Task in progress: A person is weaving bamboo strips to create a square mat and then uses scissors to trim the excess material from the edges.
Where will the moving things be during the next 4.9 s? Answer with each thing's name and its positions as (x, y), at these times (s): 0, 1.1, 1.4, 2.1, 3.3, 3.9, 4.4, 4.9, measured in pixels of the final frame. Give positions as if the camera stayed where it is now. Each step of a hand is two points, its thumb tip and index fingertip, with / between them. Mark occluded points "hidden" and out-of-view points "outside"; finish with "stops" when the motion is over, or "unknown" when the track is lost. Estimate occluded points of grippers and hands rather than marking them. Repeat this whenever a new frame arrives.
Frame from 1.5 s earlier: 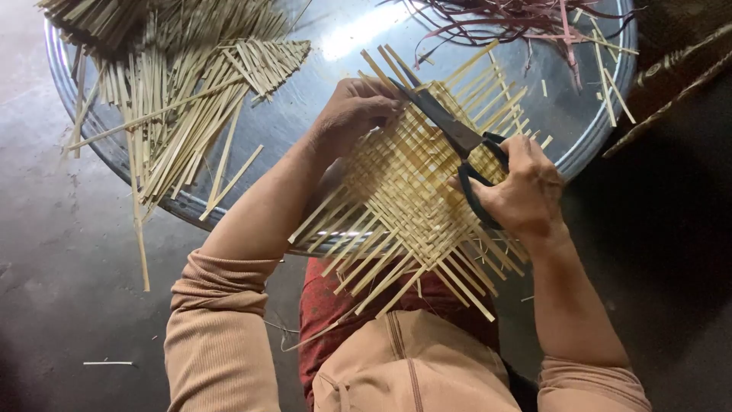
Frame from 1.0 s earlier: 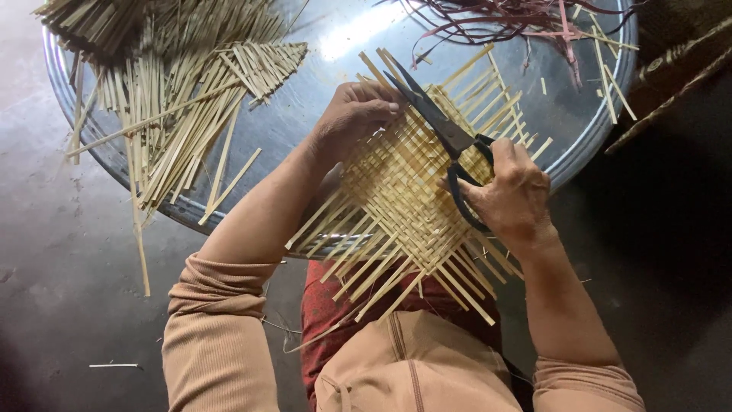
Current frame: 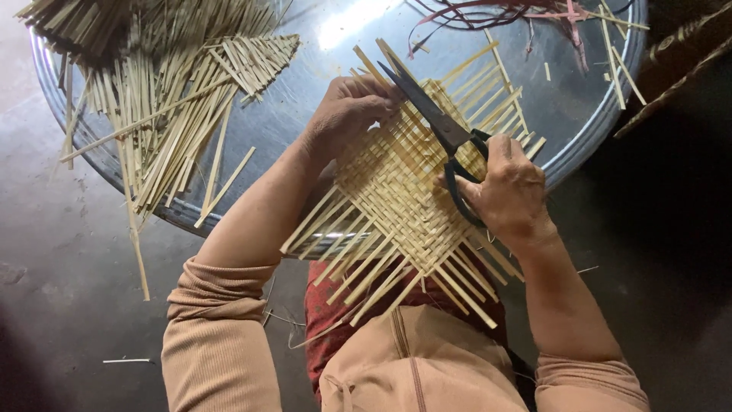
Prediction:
square woven bamboo mat: (409, 181) (418, 173) (424, 175) (404, 184) stops
black-handled scissors: (452, 135) (557, 95) (551, 91) stops
left hand: (392, 104)/(389, 109) (390, 117)/(385, 114) (402, 127)/(394, 122) (398, 141)/(404, 123) (406, 95)/(382, 117) (403, 116)/(386, 131) (404, 116)/(387, 130) (394, 109)/(382, 128)
right hand: (437, 182)/(491, 150) (551, 119)/(595, 110) (544, 124)/(589, 105) (439, 95)/(441, 91) (420, 106)/(422, 113) (426, 108)/(425, 104) (428, 109)/(429, 111) (432, 103)/(419, 115)

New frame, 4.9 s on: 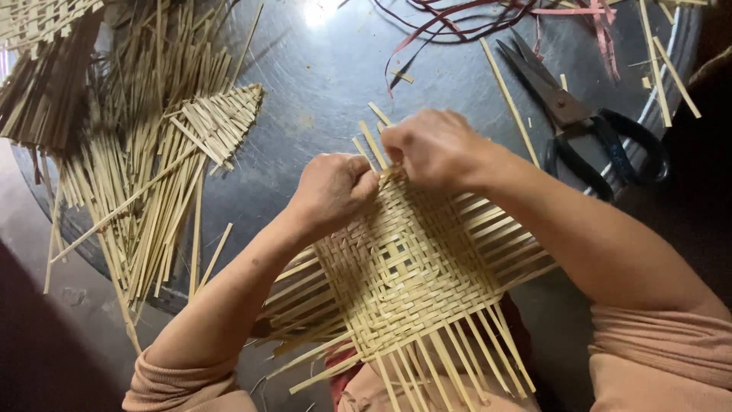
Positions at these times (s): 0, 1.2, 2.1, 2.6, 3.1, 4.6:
left hand: (370, 174)/(360, 194) (385, 182)/(387, 184) (371, 188)/(359, 201) (375, 199)/(368, 205) (402, 179)/(396, 169) (382, 191)/(369, 199)
right hand: (417, 152)/(404, 166) (404, 173)/(413, 179) (421, 185)/(407, 185) (416, 190)/(404, 181) (408, 187)/(404, 190) (390, 175)/(404, 180)

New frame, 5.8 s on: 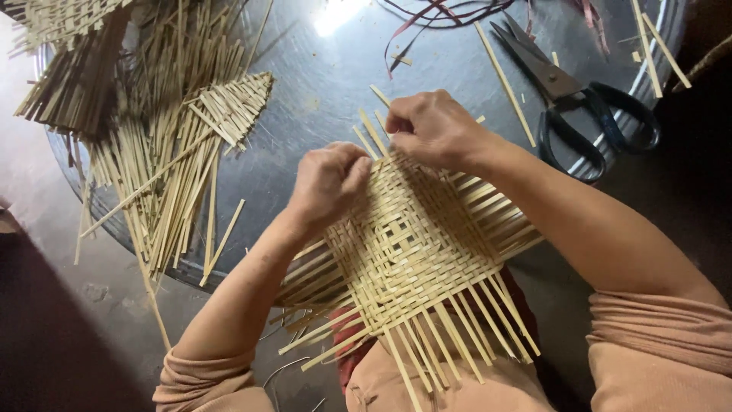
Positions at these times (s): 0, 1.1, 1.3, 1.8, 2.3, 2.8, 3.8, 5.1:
square woven bamboo mat: (397, 236) (376, 198) (384, 205) (393, 204) (400, 206) (400, 203) (402, 201) (408, 207)
black-handled scissors: (560, 86) (567, 91) (571, 93) (581, 100) (588, 111) (611, 132) (499, 168) (480, 164)
left hand: (368, 165)/(373, 165) (340, 117)/(330, 134) (359, 128)/(371, 120) (408, 116)/(391, 113) (347, 112)/(344, 92) (373, 121)/(403, 112) (411, 111)/(409, 110) (387, 45)/(364, 68)
right hand: (398, 140)/(393, 138) (556, 154)/(586, 109) (555, 166)/(581, 124) (581, 165)/(599, 116) (623, 169)/(639, 119) (640, 183)/(674, 162) (516, 217)/(583, 189) (493, 201)/(541, 182)

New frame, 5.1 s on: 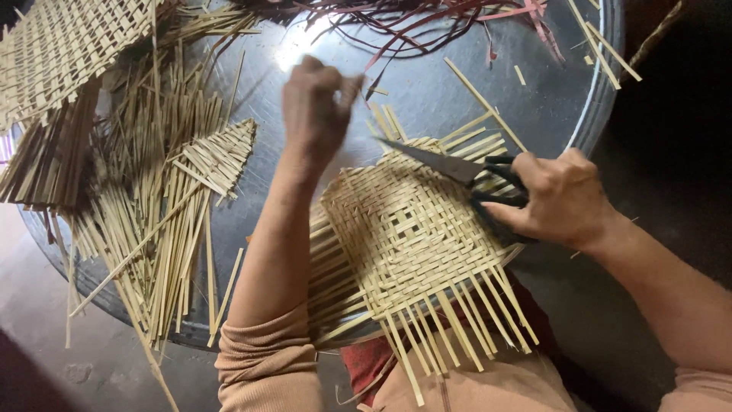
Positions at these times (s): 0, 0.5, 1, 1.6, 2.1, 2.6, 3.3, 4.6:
square woven bamboo mat: (405, 224) (406, 226) (404, 234) (402, 247) (404, 244) (407, 248) (411, 258) (407, 265)
black-handled scissors: (467, 173) (557, 99) (542, 99) stops
left hand: (362, 78)/(344, 101) (396, 166)/(367, 180) (376, 187)/(367, 185) (382, 176)/(371, 177) (384, 173)/(377, 163) (383, 178)/(383, 167) (386, 182)/(396, 171) (397, 196)/(394, 188)
right hand: (484, 206)/(525, 181) (561, 136)/(609, 117) (535, 128)/(545, 107) (413, 160)/(408, 154) (413, 161)/(394, 150) (398, 167)/(380, 143) (405, 162)/(405, 170) (415, 183)/(412, 155)

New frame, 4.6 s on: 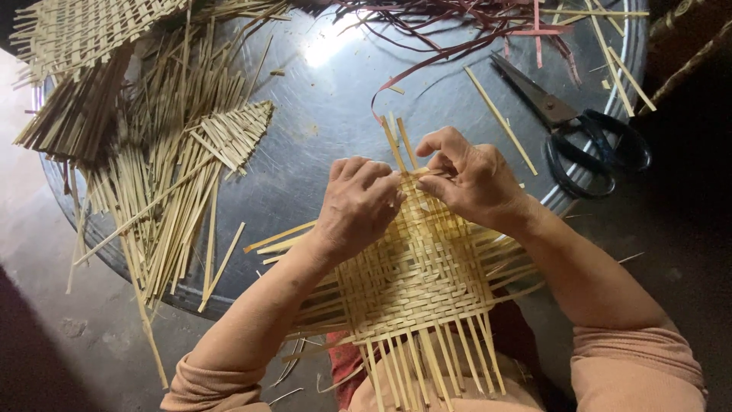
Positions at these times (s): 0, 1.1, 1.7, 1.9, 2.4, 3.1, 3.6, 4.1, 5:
square woven bamboo mat: (403, 261) (401, 277) (408, 275) (402, 280) (408, 279) (406, 274) (408, 274) (409, 274) (412, 281)
left hand: (401, 191)/(399, 183) (399, 193)/(388, 213) (400, 209)/(395, 213) (392, 185)/(390, 199) (400, 209)/(406, 199) (395, 185)/(396, 196) (404, 190)/(399, 205) (389, 196)/(396, 206) (380, 202)/(362, 219)
right hand: (420, 180)/(421, 153) (429, 212)/(437, 197) (435, 200)/(446, 190) (430, 209)/(443, 196) (434, 205)/(439, 190) (416, 201)/(419, 180) (425, 202)/(431, 192) (425, 199)/(431, 190) (406, 170)/(368, 184)

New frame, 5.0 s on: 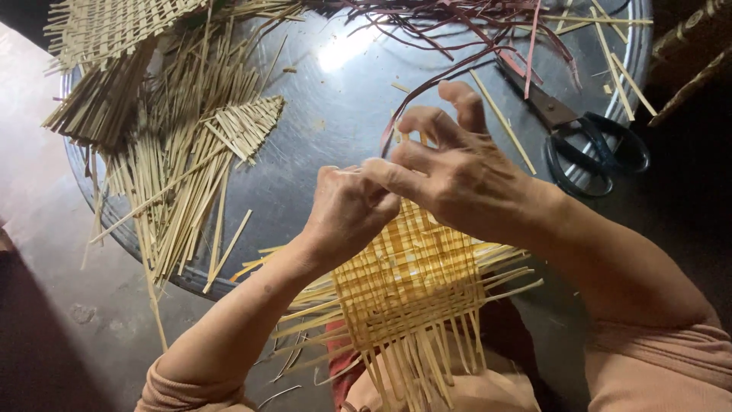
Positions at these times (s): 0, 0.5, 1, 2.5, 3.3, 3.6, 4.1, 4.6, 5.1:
square woven bamboo mat: (406, 263) (404, 268) (402, 269) (394, 247) (399, 249) (399, 249) (400, 253) (392, 265) (395, 278)
left hand: (381, 190)/(362, 204) (391, 193)/(370, 213) (387, 195)/(365, 212) (395, 125)/(385, 166) (386, 176)/(372, 189) (388, 178)/(373, 191) (387, 179)/(382, 187) (384, 193)/(377, 205) (372, 202)/(382, 187)
right hand: (403, 156)/(366, 166) (411, 166)/(420, 194) (423, 166)/(425, 198) (406, 165)/(409, 165) (409, 163)/(413, 165) (414, 164)/(412, 170) (403, 157)/(402, 162) (411, 180)/(409, 188) (411, 198)/(409, 208)

